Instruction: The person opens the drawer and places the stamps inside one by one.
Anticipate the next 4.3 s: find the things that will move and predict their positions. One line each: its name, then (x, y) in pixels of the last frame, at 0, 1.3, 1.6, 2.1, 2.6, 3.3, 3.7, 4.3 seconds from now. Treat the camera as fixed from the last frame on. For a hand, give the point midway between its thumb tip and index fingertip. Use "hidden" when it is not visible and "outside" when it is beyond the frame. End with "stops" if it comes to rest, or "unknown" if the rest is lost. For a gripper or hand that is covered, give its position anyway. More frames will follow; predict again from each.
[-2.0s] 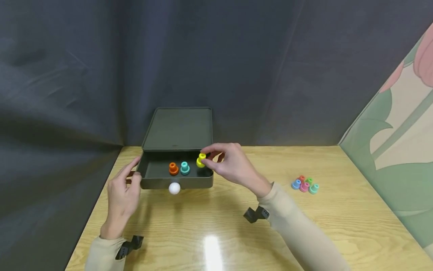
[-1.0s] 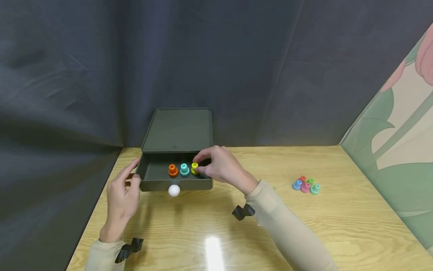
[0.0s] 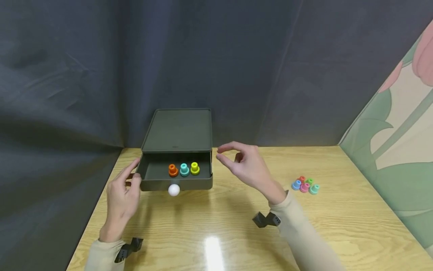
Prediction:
dark green drawer with white knob: (176, 175) (176, 175) (176, 175) (174, 175) (174, 174) (175, 168) (176, 164) (177, 160)
left hand: (142, 166) (153, 180) (171, 190) (177, 191) (178, 191) (178, 181) (180, 174) (182, 167)
right hand: (223, 156) (309, 173) (312, 177) (324, 186) (321, 187) stops

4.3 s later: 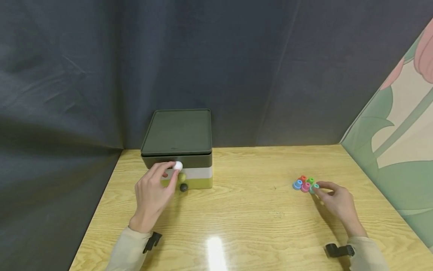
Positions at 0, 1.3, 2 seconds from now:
left hand: (181, 168) (187, 180) (186, 183)
right hand: (320, 187) (324, 184) (318, 178)

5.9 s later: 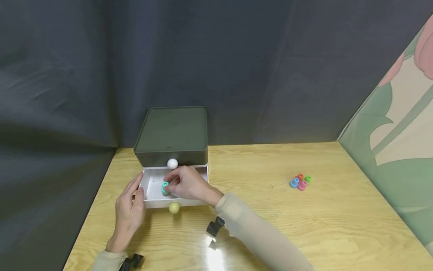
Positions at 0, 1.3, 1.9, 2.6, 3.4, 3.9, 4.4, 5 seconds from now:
right hand: (169, 187) (191, 182) (234, 179) (288, 177) (313, 179) (307, 183) (308, 183) (306, 176)

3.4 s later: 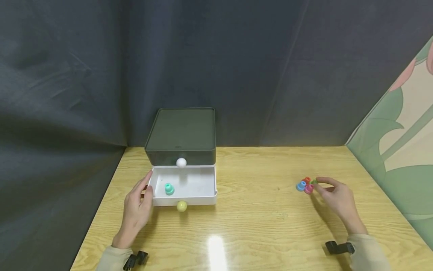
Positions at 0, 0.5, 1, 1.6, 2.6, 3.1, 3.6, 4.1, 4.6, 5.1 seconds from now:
pink stamp: (309, 189) (309, 189) (309, 188) (308, 182) (287, 176) (276, 176) (261, 174) (237, 172) (218, 176) (203, 179)
right hand: (320, 183) (314, 186) (315, 186) (313, 179) (293, 173) (282, 173) (266, 172) (242, 171) (222, 176) (207, 178)

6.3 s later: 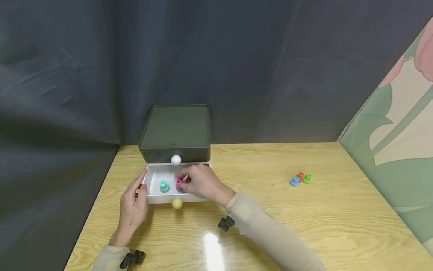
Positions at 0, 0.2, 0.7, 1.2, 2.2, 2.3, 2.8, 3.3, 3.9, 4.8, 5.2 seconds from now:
blue stamp: (294, 181) (294, 181) (294, 181) (294, 181) (294, 181) (294, 181) (294, 181) (292, 179) (291, 180) (285, 176) (283, 175)
right hand: (182, 186) (181, 185) (192, 177) (213, 174) (255, 173) (262, 173) (296, 173) (298, 178) (298, 178) (292, 175) (288, 175)

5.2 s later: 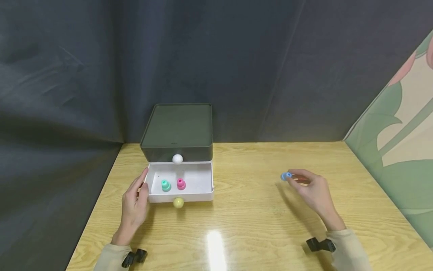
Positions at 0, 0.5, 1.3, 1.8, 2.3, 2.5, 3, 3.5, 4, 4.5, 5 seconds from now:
blue stamp: (286, 176) (280, 175) (263, 175) (250, 174) (237, 174) (231, 175) (219, 176) (211, 178) (202, 179) (195, 180) (192, 184)
right hand: (291, 176) (286, 174) (269, 173) (255, 173) (242, 174) (237, 175) (226, 176) (217, 178) (208, 179) (201, 180) (196, 184)

